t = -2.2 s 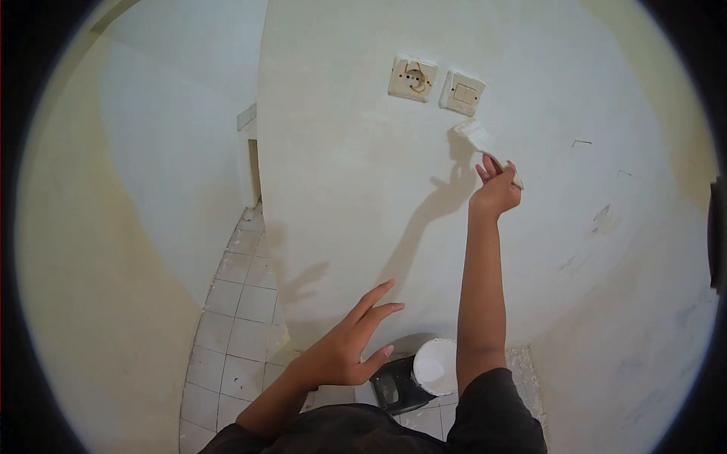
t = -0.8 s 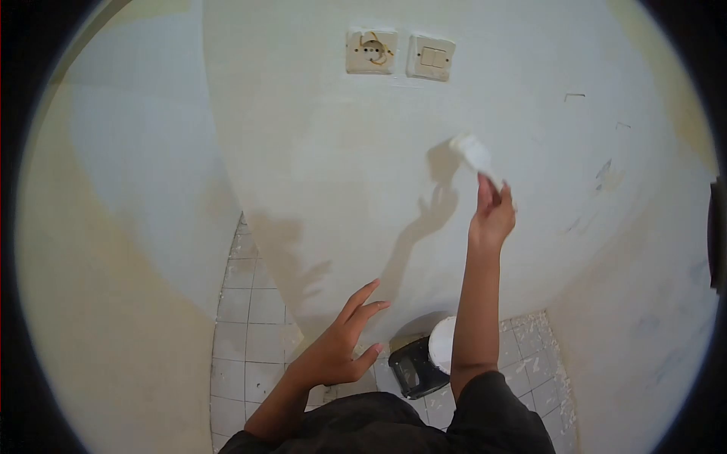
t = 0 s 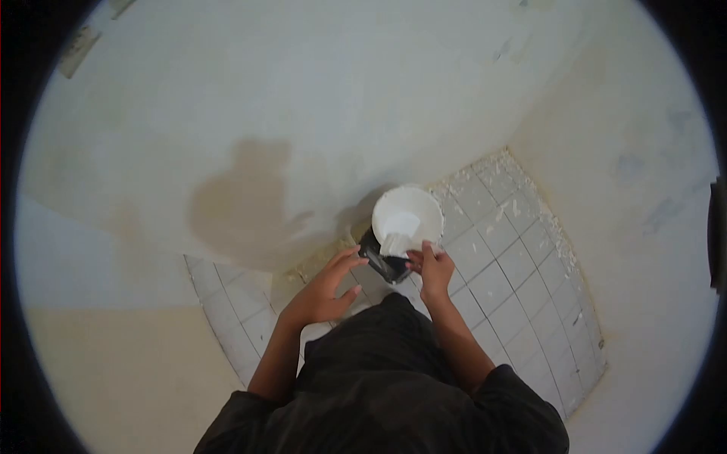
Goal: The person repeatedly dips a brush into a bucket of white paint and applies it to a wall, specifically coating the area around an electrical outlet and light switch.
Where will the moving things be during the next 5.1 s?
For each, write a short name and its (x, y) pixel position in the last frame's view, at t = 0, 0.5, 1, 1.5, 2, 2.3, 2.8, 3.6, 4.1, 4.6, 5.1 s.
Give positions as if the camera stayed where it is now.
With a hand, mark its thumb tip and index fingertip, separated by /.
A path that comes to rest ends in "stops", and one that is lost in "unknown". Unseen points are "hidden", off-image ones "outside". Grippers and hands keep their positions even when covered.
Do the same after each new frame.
flat paintbrush coated in white paint: (406, 249) (423, 232) (414, 225) (406, 227) (416, 221) (430, 232) (433, 235) (381, 88) outside hidden hidden
left hand: (357, 291)/(366, 262) (415, 271)/(418, 250) unknown
right hand: (425, 242)/(420, 246) (430, 226)/(426, 231) (415, 219)/(413, 222) (407, 222)/(406, 224) (416, 219)/(414, 219) (433, 232)/(431, 230) (448, 229)/(441, 230) (418, 111)/(398, 103) outside unknown

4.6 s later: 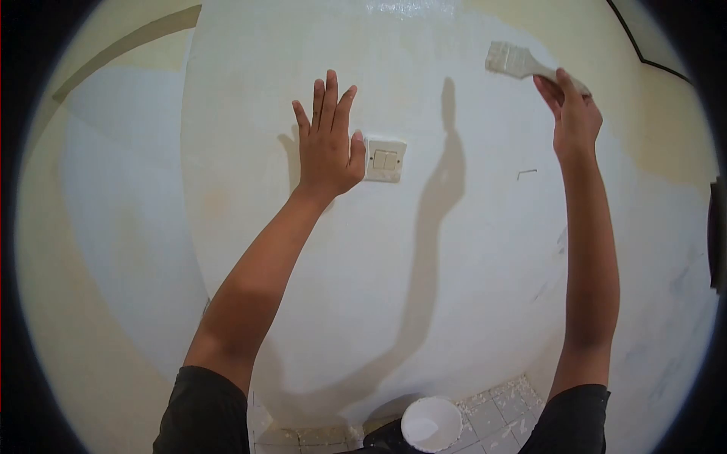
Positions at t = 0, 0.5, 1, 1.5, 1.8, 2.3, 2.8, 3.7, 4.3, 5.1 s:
flat paintbrush coated in white paint: (530, 67) outside (490, 7) (495, 26) outside outside (486, 16) outside outside (490, 17)
left hand: (354, 136)/(353, 89) (419, 55)/(411, 12) (434, 57)/(426, 14) (440, 56)/(425, 8) (443, 69)/(418, 11) (438, 72)/(418, 15) (446, 83)/(432, 26) (436, 94)/(429, 32) unknown
right hand: (559, 70)/(559, 74) outside (501, 3)/outside (512, 22)/(508, 16) outside outside (499, 10)/(492, 8) outside outside (503, 11)/(498, 9)

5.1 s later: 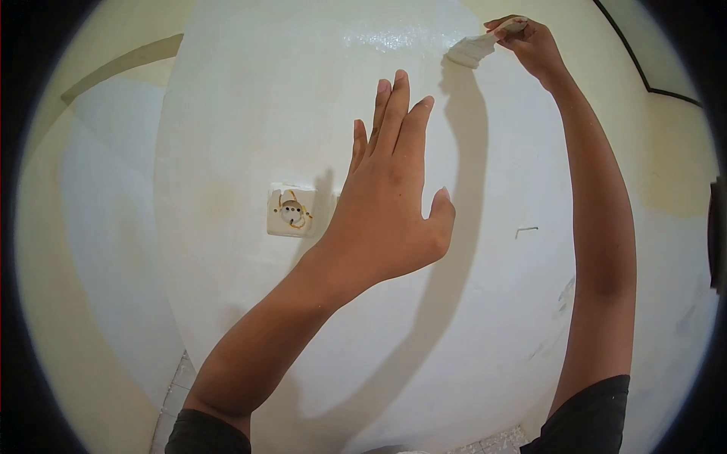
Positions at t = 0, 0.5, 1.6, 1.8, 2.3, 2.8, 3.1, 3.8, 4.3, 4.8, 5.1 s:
flat paintbrush coated in white paint: (485, 43) (470, 6) (506, 68) (498, 44) (489, 49) (484, 49) (487, 53) (483, 44) (461, 4) (462, 14) (476, 61)
left hand: (430, 190)/(426, 102) (418, 185)/(420, 100) (448, 230)/(452, 134) (432, 213)/(439, 124) (370, 206)/(373, 157) (379, 127)/(367, 86) (300, 88)/(351, 82) (337, 91)/(368, 93) (345, 100)/(371, 76) (352, 107)/(372, 81) (364, 126)/(381, 97)
right hand: (500, 35)/(494, 33) outside (519, 55)/(516, 47) (515, 31)/(511, 25) (509, 40)/(515, 35) (498, 40)/(504, 39) (505, 45)/(511, 47) (507, 34)/(506, 31) outside (476, 23)/(486, 25) (495, 62)/(512, 61)

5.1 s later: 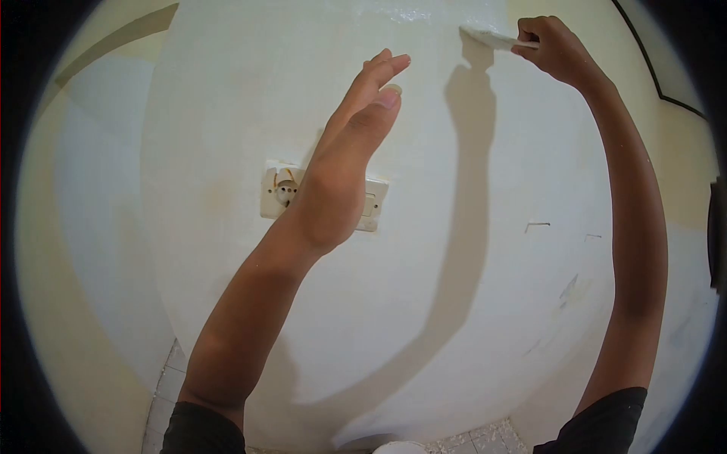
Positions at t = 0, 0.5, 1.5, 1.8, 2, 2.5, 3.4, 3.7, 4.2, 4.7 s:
flat paintbrush coated in white paint: (500, 41) (531, 37) (514, 52) (470, 50) (437, 65) (445, 114) (440, 123) (421, 81) (407, 52) (448, 105)
left hand: (386, 92)/(402, 64) (446, 78)/(430, 22) (479, 232)/(483, 180) (459, 272)/(465, 222) (436, 309)/(444, 262) (269, 167)/(335, 130) (341, 290)/(338, 256) (334, 305)/(336, 275) (300, 309)/(308, 277) (317, 319)/(322, 283)
right hand: (520, 45)/(539, 46) (548, 45)/(563, 53) (530, 62)/(544, 68) (487, 61)/(497, 56) (457, 89)/(461, 89) (464, 112)/(472, 102) (471, 127)/(475, 126) (443, 67)/(456, 61) (429, 76)/(428, 73) (477, 97)/(480, 84)

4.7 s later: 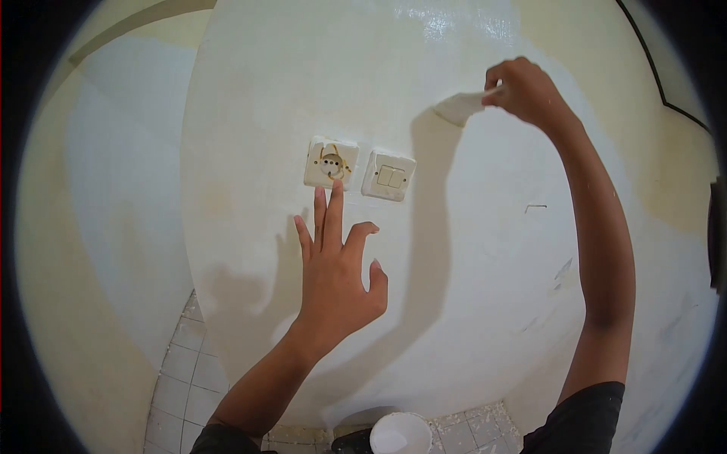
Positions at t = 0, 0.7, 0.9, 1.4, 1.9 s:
flat paintbrush coated in white paint: (470, 102) (447, 89) (454, 102) (426, 3) (391, 86)
left hand: (364, 266)/(370, 235) (373, 255)/(378, 221) (371, 258)/(372, 224) (326, 283)/(329, 240) (293, 322)/(286, 279)
right hand: (494, 98)/(497, 88) (464, 92)/(473, 85) (470, 97)/(482, 90) (438, 2)/(449, 3) (411, 77)/(418, 64)

